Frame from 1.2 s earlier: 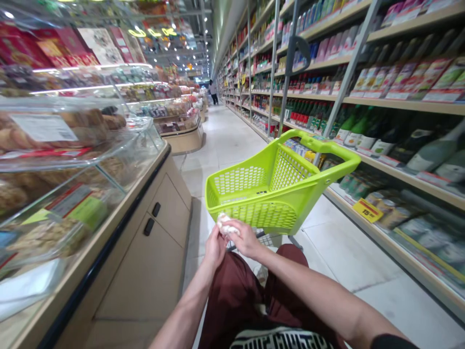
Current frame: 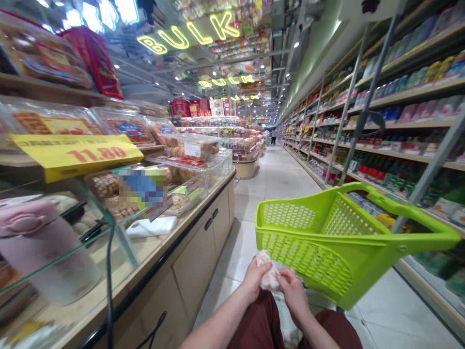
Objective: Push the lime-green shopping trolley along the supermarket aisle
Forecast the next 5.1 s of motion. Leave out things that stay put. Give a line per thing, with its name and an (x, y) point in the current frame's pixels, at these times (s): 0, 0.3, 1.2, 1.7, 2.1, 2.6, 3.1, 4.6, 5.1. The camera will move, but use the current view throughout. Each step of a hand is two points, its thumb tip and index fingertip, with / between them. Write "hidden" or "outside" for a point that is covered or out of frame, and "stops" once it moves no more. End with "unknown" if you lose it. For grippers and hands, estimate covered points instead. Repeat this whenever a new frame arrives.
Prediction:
white patterned cloth: (267, 271) (262, 271) (271, 229) (276, 238) (278, 252) (281, 263) (289, 264) (293, 252) (305, 254)
left hand: (273, 265)/(271, 259) (269, 263)/(267, 261) (263, 257)/(261, 256) (262, 254)/(260, 245) (280, 257)/(276, 256) (282, 269)/(282, 262) (289, 261)/(287, 258) (280, 273)/(280, 265) (291, 271)/(294, 262)
right hand: (278, 275)/(276, 275) (273, 284)/(265, 267) (269, 241)/(263, 238) (279, 250)/(271, 242) (287, 253)/(280, 238) (282, 269)/(276, 258) (293, 267)/(291, 252) (289, 265)/(284, 261) (304, 268)/(299, 264)

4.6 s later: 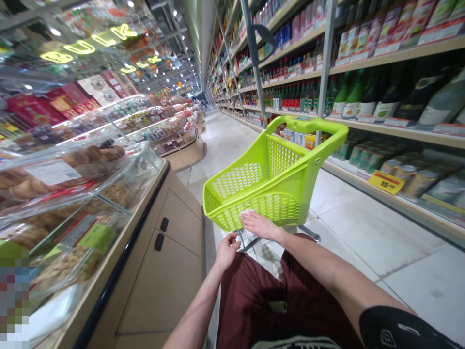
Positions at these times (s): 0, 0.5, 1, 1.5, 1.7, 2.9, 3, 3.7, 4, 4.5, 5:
white patterned cloth: (246, 216) (256, 212) (260, 198) (272, 185) (287, 207) (312, 188) (310, 199) (298, 196) (293, 173) (260, 183) (240, 206)
left hand: (241, 244)/(239, 236) (248, 237)/(248, 227) (257, 234)/(257, 215) (263, 229)/(262, 210) (270, 231)/(270, 212) (290, 219)/(291, 200) (290, 220)/(291, 200) (281, 220)/(282, 201) (271, 223)/(272, 205) (252, 231)/(253, 212) (234, 239)/(234, 219)
right hand: (247, 229)/(242, 229) (259, 224)/(254, 224) (263, 211)/(254, 207) (274, 199)/(266, 194) (287, 217)/(281, 214) (317, 200)/(306, 194) (314, 209)/(304, 204) (300, 202)/(292, 198) (296, 182)/(286, 175) (264, 198)/(256, 191) (245, 220)/(238, 215)

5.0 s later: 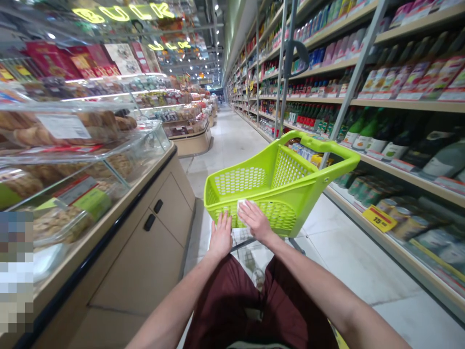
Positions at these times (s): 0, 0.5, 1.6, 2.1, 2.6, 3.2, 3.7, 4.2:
lime-green shopping trolley: (269, 190) (269, 192) (269, 192) (269, 190) (270, 189) (270, 188) (269, 191) (263, 198)
white patterned cloth: (242, 207) (227, 217) (242, 213) (258, 219) (277, 217) (296, 207) (309, 208) (299, 177)
left hand: (228, 238)/(232, 218) (212, 243)/(214, 223) (226, 244)/(229, 223) (235, 241)/(240, 220) unknown
right hand: (244, 222)/(238, 215) (229, 230)/(222, 226) (245, 226)/(238, 222) (258, 230)/(252, 226) (279, 228)/(272, 224) (300, 218)/(292, 212) (314, 217)/(303, 210) (305, 185)/(292, 175)

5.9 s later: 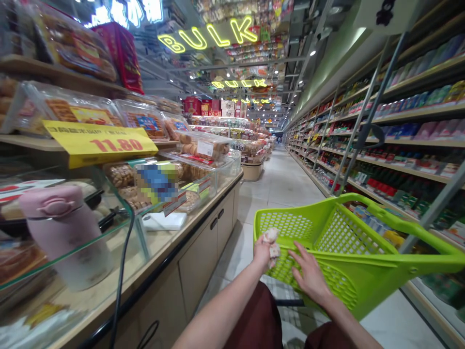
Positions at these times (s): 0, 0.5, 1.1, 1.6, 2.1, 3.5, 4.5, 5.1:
lime-green shopping trolley: (334, 257) (331, 250) (322, 238) (319, 231) (320, 230) (305, 213) (310, 219) (312, 218)
white patterned cloth: (272, 246) (295, 241) (277, 233) (264, 220) (267, 224) (279, 236) (294, 240) (298, 241)
left hand: (271, 243)/(271, 235) (297, 246)/(299, 235) (283, 238)/(288, 230) (263, 225)/(267, 219) (269, 228)/(273, 223) (278, 240)/(283, 237) (300, 249)/(308, 245) (302, 249)/(312, 246)
right hand: (297, 266)/(290, 251) (320, 258)/(317, 247) (307, 243)/(302, 238) (303, 239)/(298, 228) (308, 239)/(303, 226) (302, 240)/(299, 239) (328, 243)/(331, 234) (333, 249)/(336, 241)

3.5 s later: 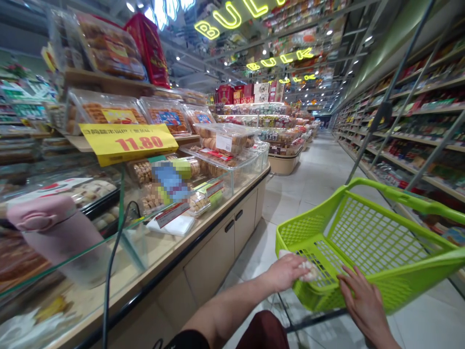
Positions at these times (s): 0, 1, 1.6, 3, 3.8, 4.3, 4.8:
lime-green shopping trolley: (352, 247) (360, 256) (363, 256) (357, 250) (353, 251) (359, 254) (358, 257)
white patterned cloth: (304, 269) (326, 281) (334, 285) (335, 288) (336, 287) (336, 286) (323, 283)
left hand: (302, 275)/(309, 272) (335, 299)/(351, 298) (339, 300)/(359, 301) (330, 292)/(331, 284) (303, 284)/(311, 262) (327, 290)/(327, 276) (328, 279)/(331, 296)
right hand: (341, 284)/(337, 279) (393, 306)/(401, 290) (402, 322)/(410, 307) unknown

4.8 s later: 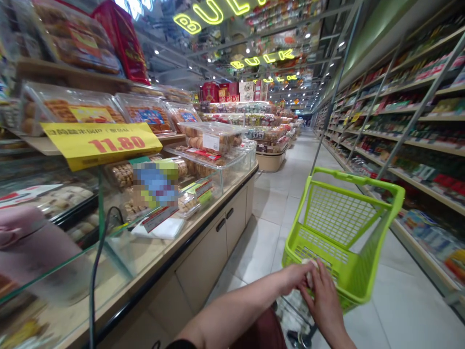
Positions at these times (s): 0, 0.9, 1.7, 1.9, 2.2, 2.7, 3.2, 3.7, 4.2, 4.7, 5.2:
lime-green shopping trolley: (338, 242) (337, 239) (341, 240) (344, 241) (342, 241) (340, 248) (341, 247) (332, 247) (333, 253) (341, 260) (335, 268)
white patterned cloth: (310, 269) (341, 280) (359, 285) (321, 267) (354, 288) (377, 297) (368, 294) (404, 315) (354, 269) (364, 277) (354, 273)
left hand: (314, 265)/(317, 279) (291, 265)/(299, 253) (296, 268)/(304, 256) (296, 271)/(305, 256) (293, 269)/(304, 256) (318, 279)/(323, 279) (328, 275)/(338, 258) (341, 287)/(350, 264) (312, 259)/(320, 240) (297, 253)/(306, 236) (278, 246)/(287, 231)
right hand: (302, 282)/(308, 263) (350, 291)/(339, 274) (368, 302)/(354, 280) (327, 281)/(316, 262) (361, 301)/(348, 281) (387, 308)/(372, 289) (376, 300)/(363, 284) (409, 328)/(394, 310) (366, 292)/(353, 267) (367, 291)/(360, 267) (361, 290)/(355, 268)

